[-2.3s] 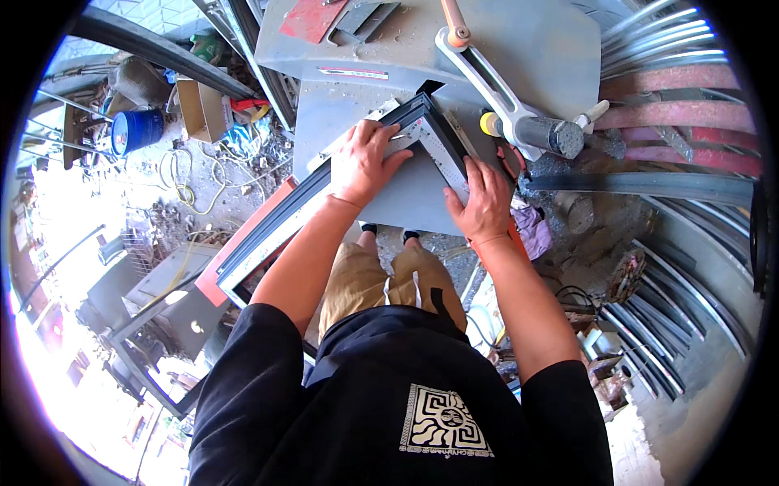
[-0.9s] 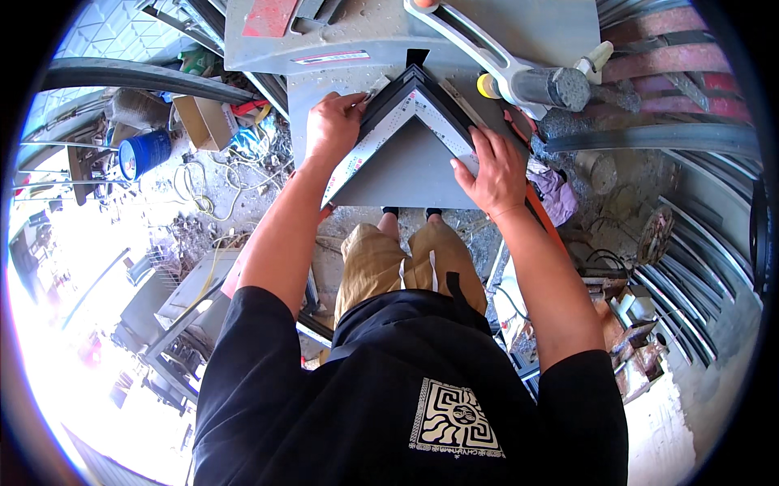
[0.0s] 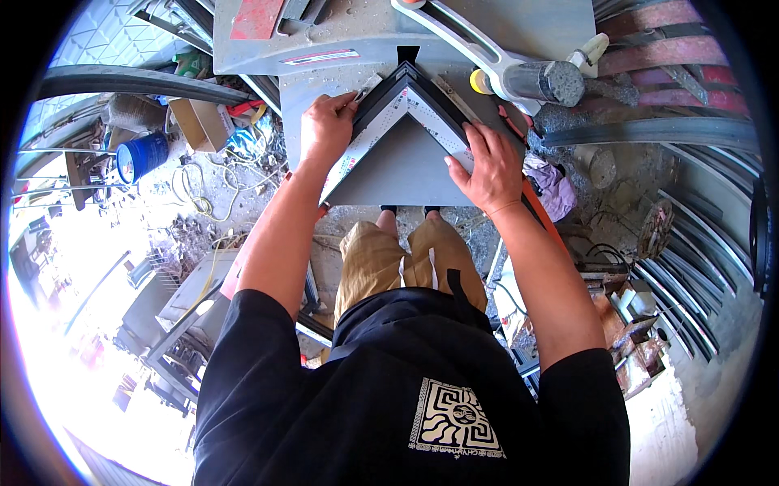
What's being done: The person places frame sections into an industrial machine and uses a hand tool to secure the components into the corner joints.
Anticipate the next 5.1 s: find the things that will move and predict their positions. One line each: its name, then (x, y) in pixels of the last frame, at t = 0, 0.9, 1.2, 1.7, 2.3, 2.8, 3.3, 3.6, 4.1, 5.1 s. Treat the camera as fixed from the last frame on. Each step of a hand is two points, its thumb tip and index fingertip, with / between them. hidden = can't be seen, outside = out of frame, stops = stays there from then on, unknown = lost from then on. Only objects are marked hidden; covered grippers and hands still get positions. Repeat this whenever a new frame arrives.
left hand: (353, 102)/(353, 92) (341, 109)/(351, 89) (320, 107)/(343, 88) (324, 101)/(344, 86) (334, 107)/(339, 102) (340, 110)/(345, 101) (344, 112)/(348, 103) (347, 113)/(350, 101) (337, 112)/(346, 97) (321, 100)/(339, 84)

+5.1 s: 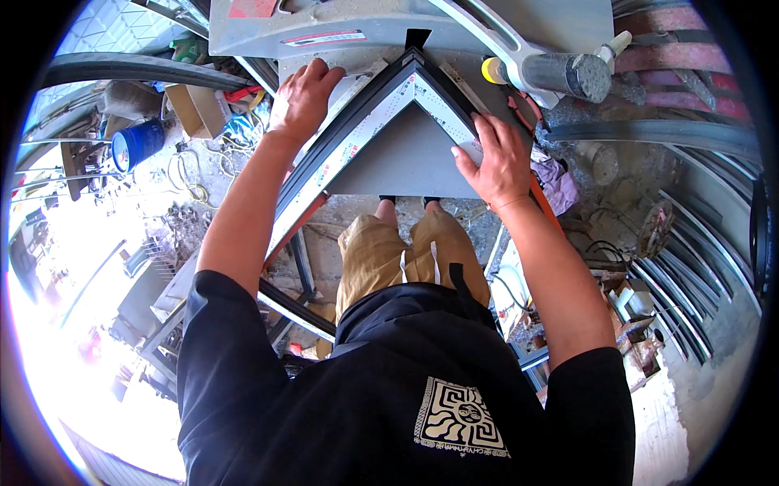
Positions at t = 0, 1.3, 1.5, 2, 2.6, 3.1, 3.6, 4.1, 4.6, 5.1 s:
small metal hex key: (351, 75) (350, 75) (349, 79) (352, 67) (301, 140) stops
left hand: (322, 85)/(342, 69) (312, 83)/(339, 66) (313, 88)/(335, 75) (317, 76)/(337, 65) (280, 153)/(286, 146) (286, 153)/(289, 148) (287, 155)/(293, 149) (283, 158)/(291, 146) (300, 172)/(303, 131) (292, 168)/(305, 129)

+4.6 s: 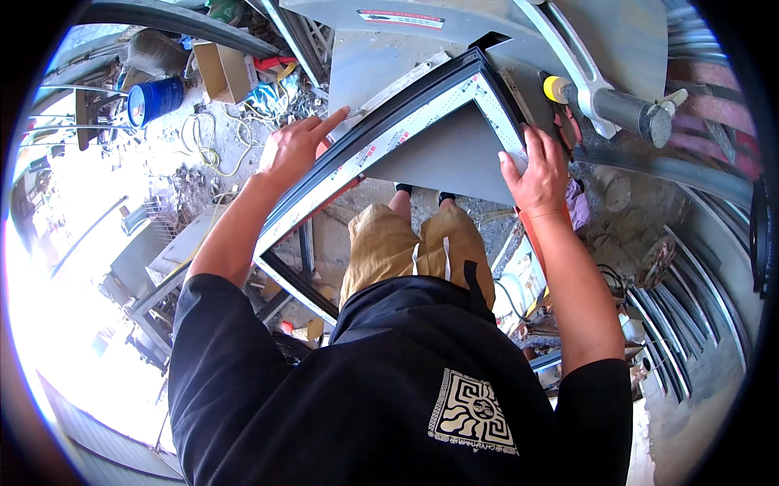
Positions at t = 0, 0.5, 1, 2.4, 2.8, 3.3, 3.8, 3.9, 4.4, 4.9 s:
small metal hex key: (346, 117) (346, 116) (338, 114) (328, 108) (328, 111) (337, 117) (338, 117) (338, 118) (343, 112) (334, 107)
left hand: (334, 149)/(344, 107) (326, 143)/(348, 106) (302, 114)/(348, 100) (317, 105)/(316, 96) (293, 91)/(307, 90) (299, 87)/(307, 90) (304, 79)/(311, 88) (305, 78)/(311, 87) (307, 81)/(315, 85) (298, 92)/(312, 87)

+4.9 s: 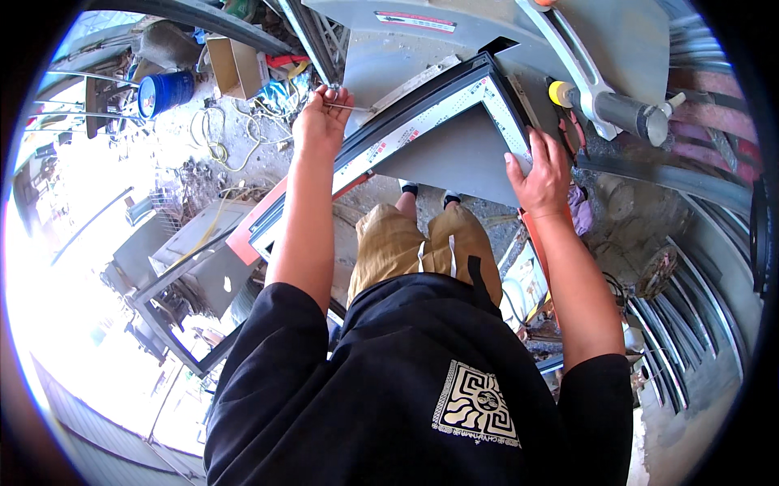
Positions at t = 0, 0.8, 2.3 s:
small metal hex key: (346, 107) (315, 12) outside
left hand: (312, 90)/(325, 86) outside (418, 130)/(406, 87)

